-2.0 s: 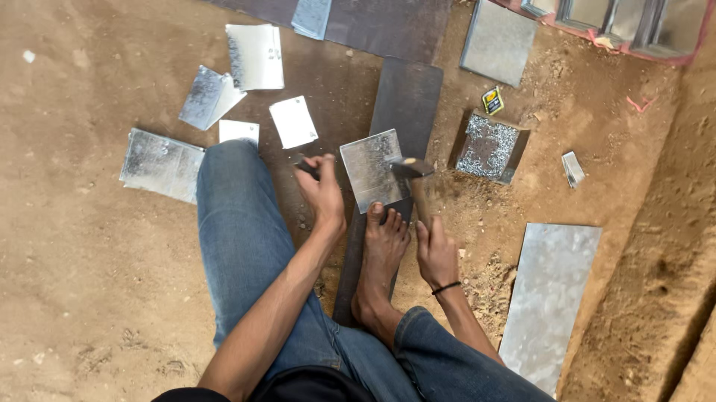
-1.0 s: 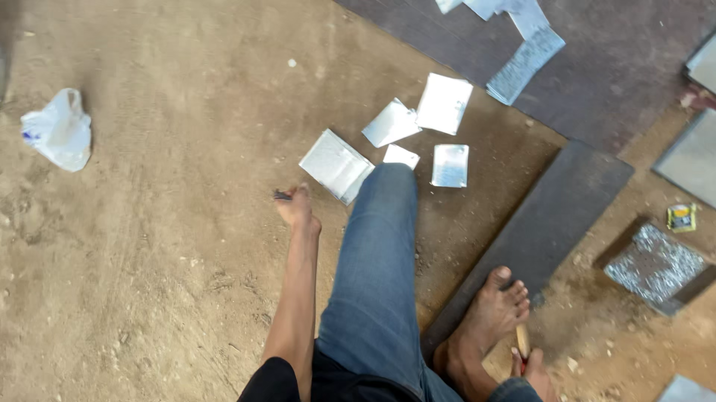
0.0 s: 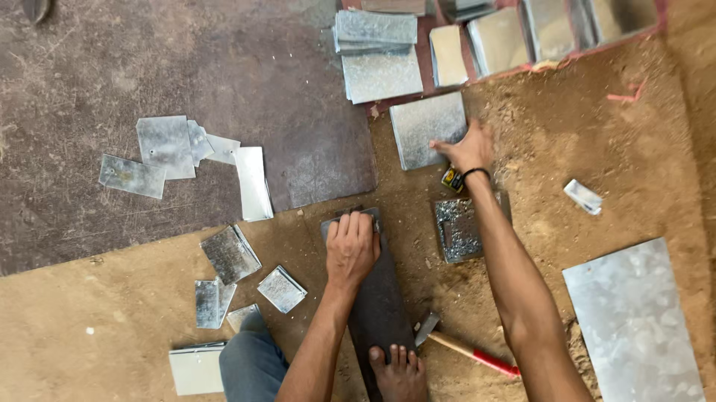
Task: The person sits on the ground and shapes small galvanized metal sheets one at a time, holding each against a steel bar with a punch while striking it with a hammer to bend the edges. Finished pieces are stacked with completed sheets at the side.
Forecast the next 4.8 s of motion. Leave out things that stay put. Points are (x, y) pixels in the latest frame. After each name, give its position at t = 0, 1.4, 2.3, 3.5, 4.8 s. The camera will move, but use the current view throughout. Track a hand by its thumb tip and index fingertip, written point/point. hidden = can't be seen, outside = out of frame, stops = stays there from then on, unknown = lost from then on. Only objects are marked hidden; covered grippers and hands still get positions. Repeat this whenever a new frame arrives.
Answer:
dark steel punch: (351, 219) (290, 269) (270, 281) (243, 356) (319, 366)
stack of galvanized sheets: (430, 131) (343, 257) (335, 295) (334, 318) (334, 318)
square galvanized sheet set: hidden hidden (320, 265) (296, 313) (384, 338)
left hand: (372, 229)/(368, 223) (321, 257)/(300, 269) (303, 274)/(278, 274) (276, 339)/(251, 340) (351, 351)/(323, 361)
right hand: (431, 146)/(471, 120) (356, 265)/(370, 226) (372, 275)/(373, 238) (402, 230)/(415, 214) (414, 335)/(415, 315)

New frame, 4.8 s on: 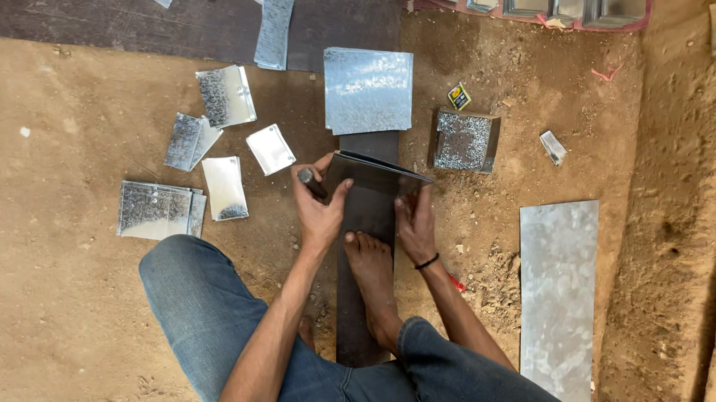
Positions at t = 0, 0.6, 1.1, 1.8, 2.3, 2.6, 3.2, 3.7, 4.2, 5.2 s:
hammer with red and wood handle: (445, 276) (445, 276) (445, 276) (445, 276) (445, 276) (445, 276) (445, 276) (445, 276) (445, 276) (413, 236)
dark steel punch: (313, 185) (324, 202) (331, 202) (285, 198) (291, 202) hidden hidden hidden (258, 195) (368, 186)
square galvanized sheet set: (377, 184) (380, 198) (384, 191) (336, 212) (337, 212) (336, 212) (321, 213) stops
left hand: (347, 181)/(320, 180) (346, 194)/(333, 186) (340, 190)/(333, 187) (309, 210)/(289, 205) (337, 206)/(313, 190) (337, 206)/(312, 186) (325, 208)/(305, 184) (327, 208)/(310, 185) (297, 192)/(269, 185) (366, 189)/(372, 172)
right hand: (400, 197)/(406, 179) (406, 204)/(413, 187) (411, 196)/(413, 189) (372, 207)/(391, 196) (441, 159)/(450, 155) (459, 149)/(460, 147) (370, 186)/(371, 178) (369, 195)/(371, 192) (394, 207)/(398, 202) (430, 269)/(425, 274)

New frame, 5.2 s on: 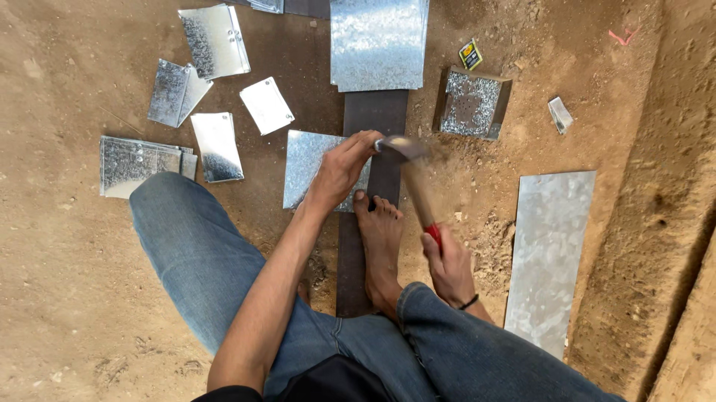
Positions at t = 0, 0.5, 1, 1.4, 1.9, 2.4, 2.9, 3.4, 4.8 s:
hammer with red and wood handle: (421, 201) (419, 198) (420, 189) (469, 206) (589, 280) (562, 275) (577, 288) (435, 209) (435, 209)
dark steel punch: (374, 147) (372, 144) (370, 141) (331, 110) (373, 135) (370, 132) (297, 153) (289, 201) hidden
left hand: (372, 151)/(379, 132) (370, 150)/(376, 133) (370, 147)/(374, 128) (337, 121)/(335, 103) (369, 145)/(372, 128) (368, 141)/(373, 123) (305, 151)/(305, 151) (303, 174)/(288, 174) (339, 156)/(313, 137)
right hand: (435, 234)/(427, 239) (437, 231)/(436, 237) (434, 222)/(430, 230) (446, 230)/(442, 225) (501, 256)/(478, 249) (486, 263)/(474, 252) (487, 257)/(473, 237) (442, 210)/(450, 202) (384, 163)/(387, 154)

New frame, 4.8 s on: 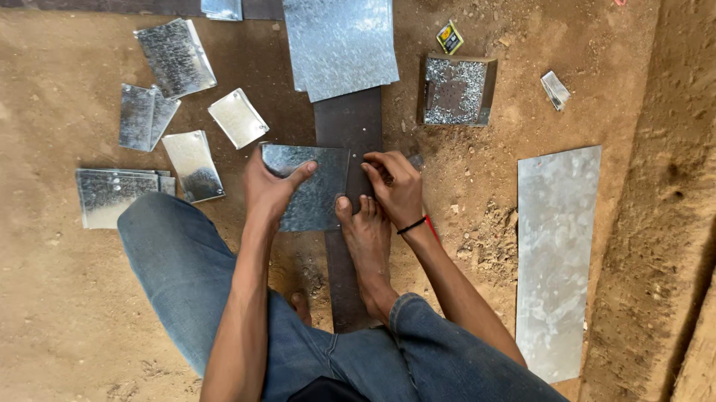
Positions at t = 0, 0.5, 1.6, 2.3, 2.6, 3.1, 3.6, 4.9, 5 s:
hammer with red and wood handle: (425, 212) (425, 212) (425, 212) (425, 212) (416, 208) (441, 226) (424, 210) (450, 200) (408, 191)
dark steel punch: hidden hidden hidden (221, 146) (344, 143) (364, 158) (361, 156) (359, 147) (358, 145)
square galvanized sheet set: (304, 188) (283, 174) (311, 188) stops
left hand: (316, 165)/(287, 147) (307, 160)/(313, 127) (322, 170)/(301, 150) (264, 138)/(249, 141) (347, 155)/(351, 139) (356, 163)/(364, 146) (352, 159)/(361, 143) (353, 155)/(357, 137) (352, 153)/(355, 134)
right hand: (365, 166)/(368, 155) (373, 180)/(376, 168) (356, 174)/(359, 170) (399, 184)/(410, 174) (419, 227)/(426, 226) (451, 245)/(441, 255) (434, 240)/(436, 241) (425, 218)/(422, 218) (416, 215)/(415, 217)

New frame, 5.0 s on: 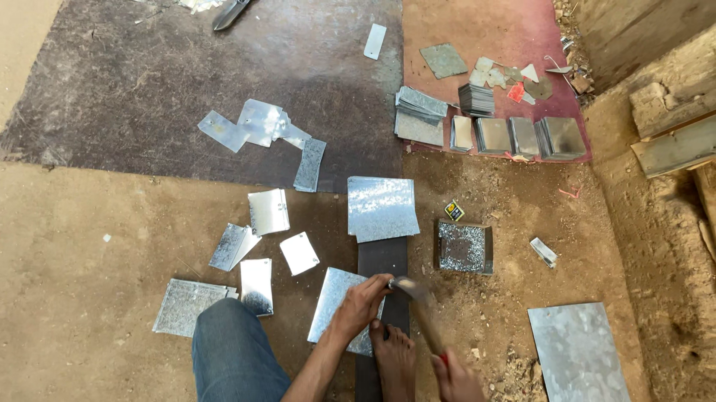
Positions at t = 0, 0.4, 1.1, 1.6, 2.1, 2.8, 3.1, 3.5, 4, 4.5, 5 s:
hammer with red and wood handle: (430, 329) (541, 356) outside outside (441, 359) (455, 386) stops
dark steel punch: (389, 285) (361, 263) (390, 290) (318, 271) (277, 286) (226, 232) (307, 236) (311, 227) (295, 236) (296, 256) (302, 254)
square galvanized sheet set: (346, 312) (346, 312) (346, 312) (346, 312) (319, 297) (162, 222) stops
square galvanized sheet set: hidden hidden hidden hidden hidden hidden hidden (353, 226) (346, 234) (347, 252) (367, 250)
left hand: (384, 290)/(388, 276) (365, 273)/(366, 263) (385, 295)/(391, 281) (325, 272)/(324, 270) (280, 287)/(274, 279) (246, 226)/(230, 238) (328, 232)/(314, 239) (339, 228)/(316, 228) (328, 243)/(308, 234) (325, 260)/(307, 253) (330, 262)/(310, 254)
right hand: (438, 357)/(437, 362) (488, 380)/(471, 371) (483, 399)/(470, 384) (474, 383)/(466, 373) (447, 379)/(443, 398) (456, 319)/(466, 312) (388, 234)/(408, 204) (367, 256)/(377, 219) (401, 235)/(404, 222) (392, 250)/(398, 237) (401, 263)/(399, 255)

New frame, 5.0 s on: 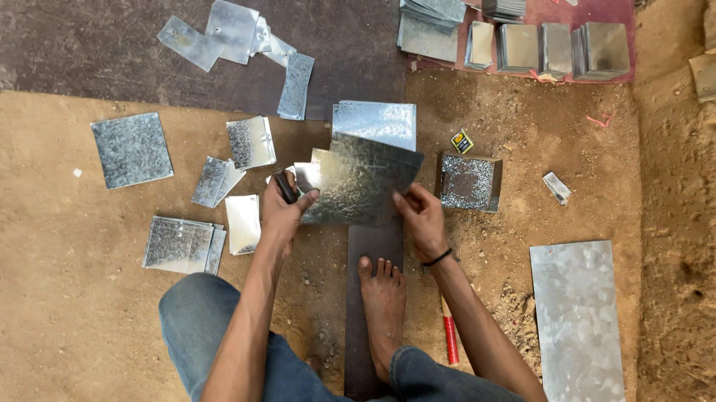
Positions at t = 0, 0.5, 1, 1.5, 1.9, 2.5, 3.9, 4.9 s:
dark steel punch: (286, 188) (329, 217) (341, 226) (347, 229) (342, 232) (300, 236) hidden (273, 234)
square galvanized sheet set: (358, 182) (389, 214) (391, 217) (394, 218) (391, 222) (349, 251) stops
left hand: (318, 196)/(295, 188) (361, 214)/(337, 211) (362, 219)/(349, 201) (349, 223)/(346, 204) (347, 224)/(349, 206) (321, 249)/(303, 241) (349, 241)/(329, 222) (307, 219)/(288, 226)
right hand: (395, 197)/(394, 188) (425, 227)/(417, 215) (416, 227)/(419, 210) (413, 222)/(419, 216) (414, 224)/(416, 217) (386, 240)/(409, 235) (385, 226)/(387, 220) (416, 249)/(419, 244)

